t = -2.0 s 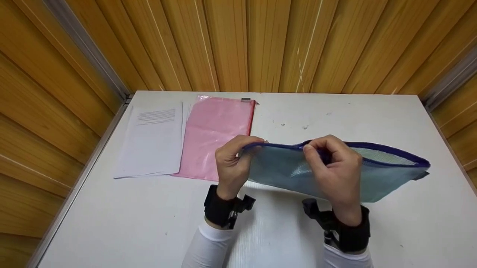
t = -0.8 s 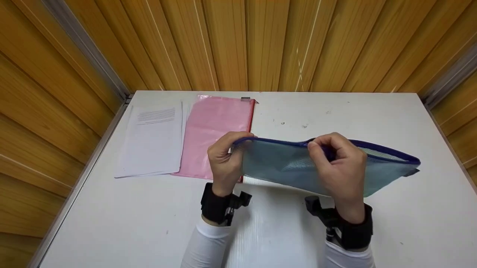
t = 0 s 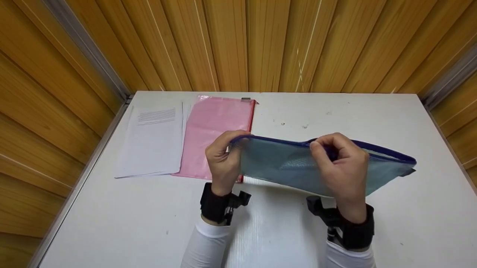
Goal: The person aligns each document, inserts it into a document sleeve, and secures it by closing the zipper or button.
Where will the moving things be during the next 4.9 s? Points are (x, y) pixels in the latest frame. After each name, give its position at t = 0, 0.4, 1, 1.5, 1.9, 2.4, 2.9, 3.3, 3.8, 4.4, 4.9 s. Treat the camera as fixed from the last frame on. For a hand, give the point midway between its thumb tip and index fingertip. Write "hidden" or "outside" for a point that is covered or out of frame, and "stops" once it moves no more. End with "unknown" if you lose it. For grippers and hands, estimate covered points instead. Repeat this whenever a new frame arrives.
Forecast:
blue zippered document sleeve: (322, 165) (322, 164) (314, 163) (310, 162) (308, 161) (304, 160) (298, 157) (297, 158) (291, 157) (286, 157) (283, 157)
left hand: (251, 138) (251, 137) (243, 134) (241, 132) (238, 131) (235, 130) (229, 129) (225, 129) (221, 128) (216, 129) (213, 129)
right hand: (317, 147) (318, 147) (325, 145) (329, 144) (333, 143) (336, 142) (344, 141) (345, 141) (350, 141) (356, 143) (363, 143)

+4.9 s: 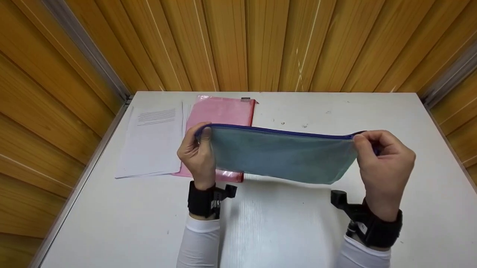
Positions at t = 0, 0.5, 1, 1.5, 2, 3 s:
blue zippered document sleeve: (282, 154) (280, 153) (276, 153) (277, 153) (277, 148) (299, 141)
left hand: (212, 127) (211, 126) (206, 126) (206, 127) (209, 128) (248, 140)
right hand: (362, 140) (369, 140) (376, 140) (378, 140) (374, 136) (379, 129)

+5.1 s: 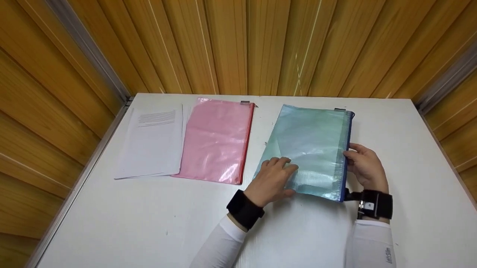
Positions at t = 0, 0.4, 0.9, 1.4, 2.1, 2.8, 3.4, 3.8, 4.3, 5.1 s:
pink zippered document sleeve: (215, 140) (215, 140) (215, 140) (215, 140) (215, 140) (215, 140) (215, 140) (215, 140) (214, 138) (230, 147)
left hand: (299, 183) (289, 183) (286, 186) (291, 187) (278, 170) (240, 162) (244, 178) (241, 176) (238, 169) (249, 169)
right hand: (349, 150) (360, 151) (362, 147) (345, 146) (321, 144) (281, 150) (254, 165) (253, 166) (254, 165) (263, 151)

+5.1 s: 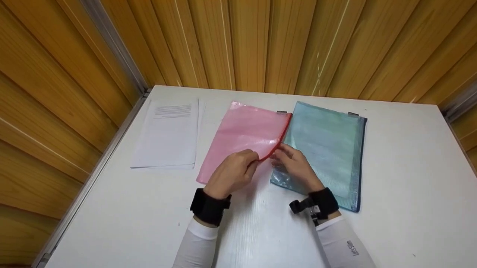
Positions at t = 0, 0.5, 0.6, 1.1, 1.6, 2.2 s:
pink zippered document sleeve: (245, 144) (253, 158) (255, 161) (267, 151) (282, 145) hidden
left hand: (264, 167) (275, 183) (275, 183) (262, 171) (266, 165) unknown
right hand: (278, 150) (288, 155) (290, 155) (302, 142) (313, 133) unknown

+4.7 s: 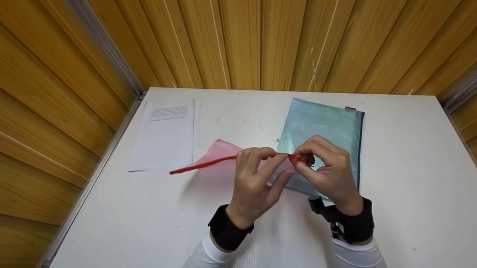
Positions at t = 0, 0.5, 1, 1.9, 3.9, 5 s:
pink zippered document sleeve: (238, 163) (236, 164) (237, 166) (236, 169) (236, 172) (242, 172)
left hand: (295, 164) (292, 165) (291, 167) (285, 168) (272, 169) (268, 166)
right hand: (299, 159) (290, 164) (289, 168) (285, 168) (285, 164) (298, 161)

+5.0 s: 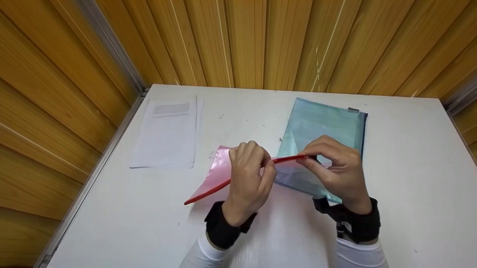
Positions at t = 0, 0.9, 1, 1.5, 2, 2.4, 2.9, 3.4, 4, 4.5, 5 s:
pink zippered document sleeve: (246, 170) (250, 170) (252, 169) (253, 169) (256, 168) (260, 167) (263, 166) (263, 166) (265, 164) (267, 161) (272, 159)
left hand: (272, 165) (271, 164) (270, 164) (270, 163) (269, 161) (267, 160) (265, 158) (262, 158) (258, 156) (258, 155) (254, 152)
right hand: (303, 160) (311, 157) (313, 155) (316, 155) (319, 154) (325, 152) (331, 151) (334, 149) (338, 148) (342, 147) (349, 145)

